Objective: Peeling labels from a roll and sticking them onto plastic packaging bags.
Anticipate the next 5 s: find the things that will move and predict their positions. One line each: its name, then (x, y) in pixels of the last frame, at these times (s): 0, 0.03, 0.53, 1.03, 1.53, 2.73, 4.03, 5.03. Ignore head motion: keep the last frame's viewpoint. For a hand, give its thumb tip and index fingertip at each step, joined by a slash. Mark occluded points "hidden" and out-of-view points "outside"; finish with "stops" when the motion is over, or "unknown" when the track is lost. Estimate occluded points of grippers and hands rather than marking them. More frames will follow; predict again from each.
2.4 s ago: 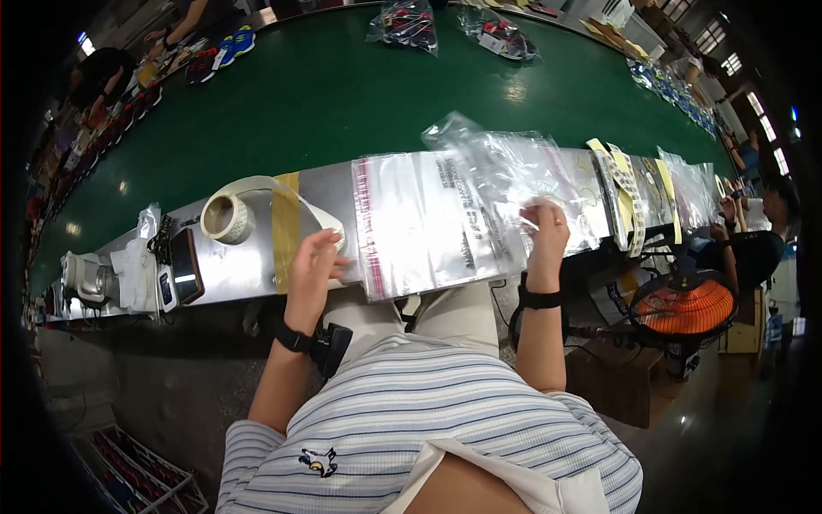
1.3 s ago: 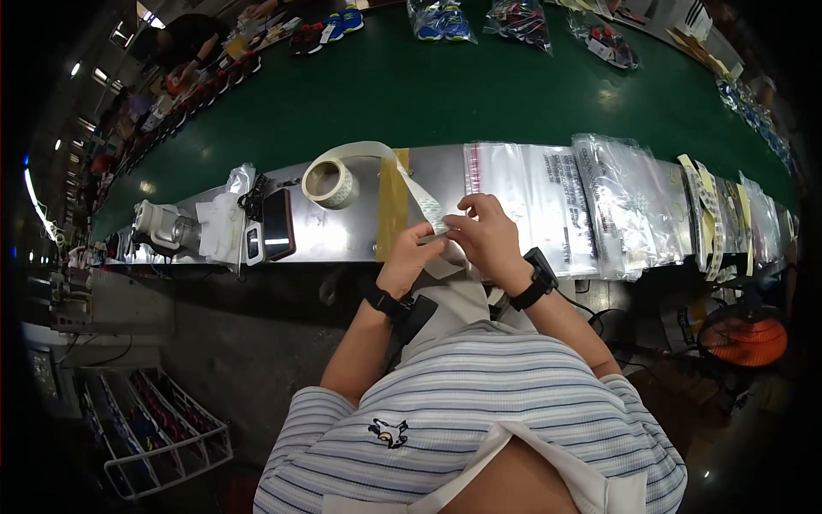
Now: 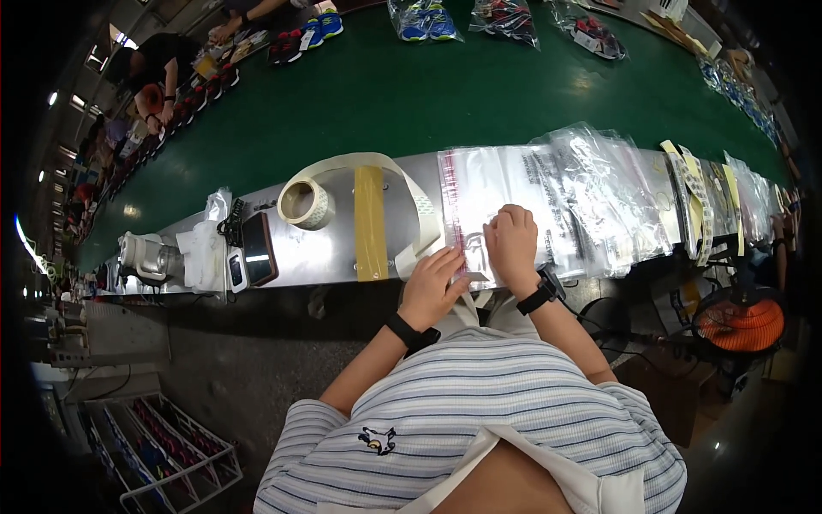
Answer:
clear plastic bag: (498, 206) (498, 206) (501, 210) (511, 206) (614, 197) (614, 197) (614, 197) hidden
clear plastic bag: hidden hidden hidden hidden (514, 211) (514, 211) (507, 208) (614, 197)
small white label: hidden hidden (484, 202) (501, 214) hidden hidden hidden hidden
small white label: hidden hidden hidden hidden hidden (417, 232) (495, 215) hidden
left hand: (465, 279)/(460, 256) (465, 279)/(460, 256) (477, 215)/(493, 216) (492, 198)/(511, 207) (421, 242)/(403, 221) (387, 228)/(389, 225) (490, 204)/(505, 207) (414, 215)/(402, 217)
right hand: (489, 227)/(499, 220) (485, 228)/(494, 220) (506, 220)/(506, 220) (501, 260)/(508, 219) (670, 247)/(671, 244) (441, 239)/(447, 238) (536, 215)/(532, 217) (655, 259)/(658, 260)

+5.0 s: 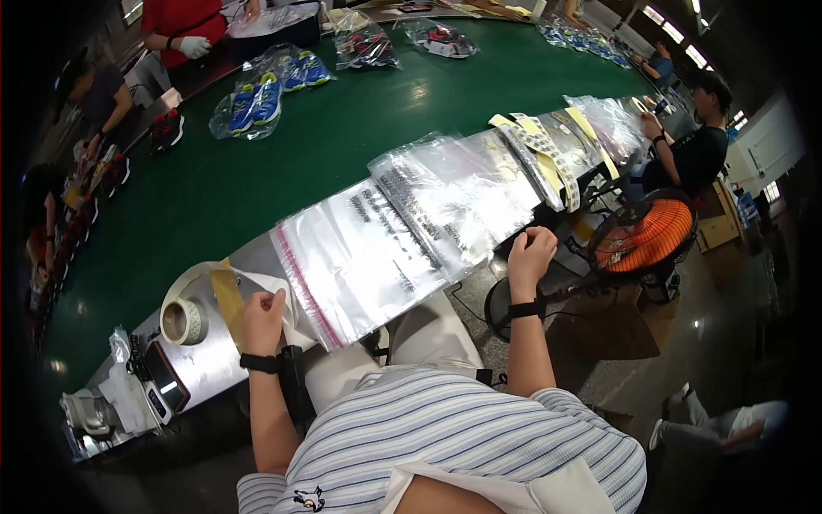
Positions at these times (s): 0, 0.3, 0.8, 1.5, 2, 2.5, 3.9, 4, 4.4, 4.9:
clear plastic bag: (360, 261) (360, 261) (360, 261) (360, 261) (360, 261) (360, 261) (347, 256) (346, 256) (441, 202) (436, 207)
small white label: hidden hidden hidden (315, 353) (297, 347) hidden (362, 255) (354, 264) (425, 216) hidden
left hand: (277, 295)/(269, 300) (296, 306)/(302, 307) (206, 341)/(215, 335) (316, 357)/(294, 336) (302, 353)/(299, 345) (338, 334)/(326, 318) (355, 240)/(373, 248) (337, 236)/(371, 252) (269, 321)/(268, 314) (291, 319)/(293, 319)
right hand: (520, 234)/(524, 233) (324, 294)/(325, 287) (353, 348)/(358, 351) (334, 358)/(327, 352) (310, 353)/(309, 350) (335, 294)/(346, 281) (367, 275)/(368, 264) (363, 303)/(362, 271) (463, 213)/(455, 214) (350, 299)/(342, 288)

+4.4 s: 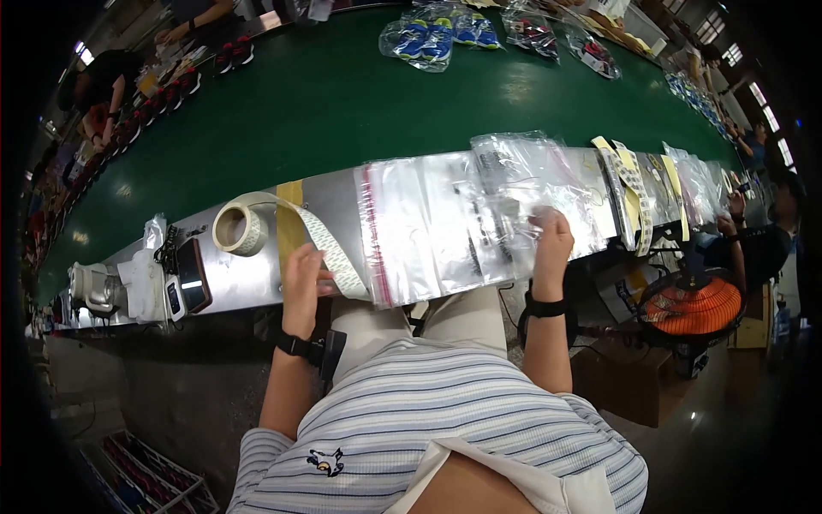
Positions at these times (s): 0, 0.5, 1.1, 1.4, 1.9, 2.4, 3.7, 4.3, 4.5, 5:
clear plastic bag: (424, 227) (424, 227) (424, 227) (424, 227) (424, 227) (424, 227) (422, 222) (541, 189) stops
small white label: hidden hidden (346, 281) (349, 277) (400, 257) hidden (434, 223) (553, 194) (548, 204) hidden
left hand: (322, 256)/(320, 250) (343, 261)/(346, 262) (331, 278)/(319, 268) (334, 274)/(335, 272) (404, 295)/(395, 270) (409, 283)/(394, 250) (432, 205)/(445, 219) (333, 257)/(319, 252) (338, 258)/(328, 267) (331, 259)/(338, 259)
right hand: (546, 217)/(537, 216) (413, 261)/(409, 248) (355, 285)/(353, 283) (360, 281)/(362, 278) (412, 247)/(420, 240) (400, 252)/(408, 246) (433, 256)/(440, 239) (593, 231)/(592, 235) (591, 257)/(600, 254) (374, 272)/(367, 264)

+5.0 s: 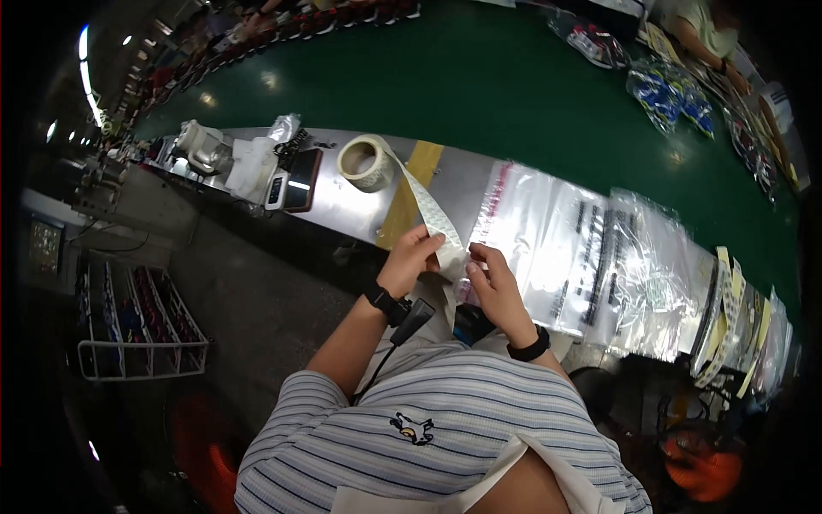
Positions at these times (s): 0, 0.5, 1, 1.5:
roll of white labels: (366, 163) (352, 177) (339, 148) (339, 148)
left hand: (439, 235)/(445, 239) (402, 174)/(416, 181) (365, 177)/(373, 176) (435, 279)/(440, 261)
right hand: (469, 268)/(467, 256) (478, 279)/(476, 285) (477, 322)/(476, 322) (464, 278)/(463, 272)

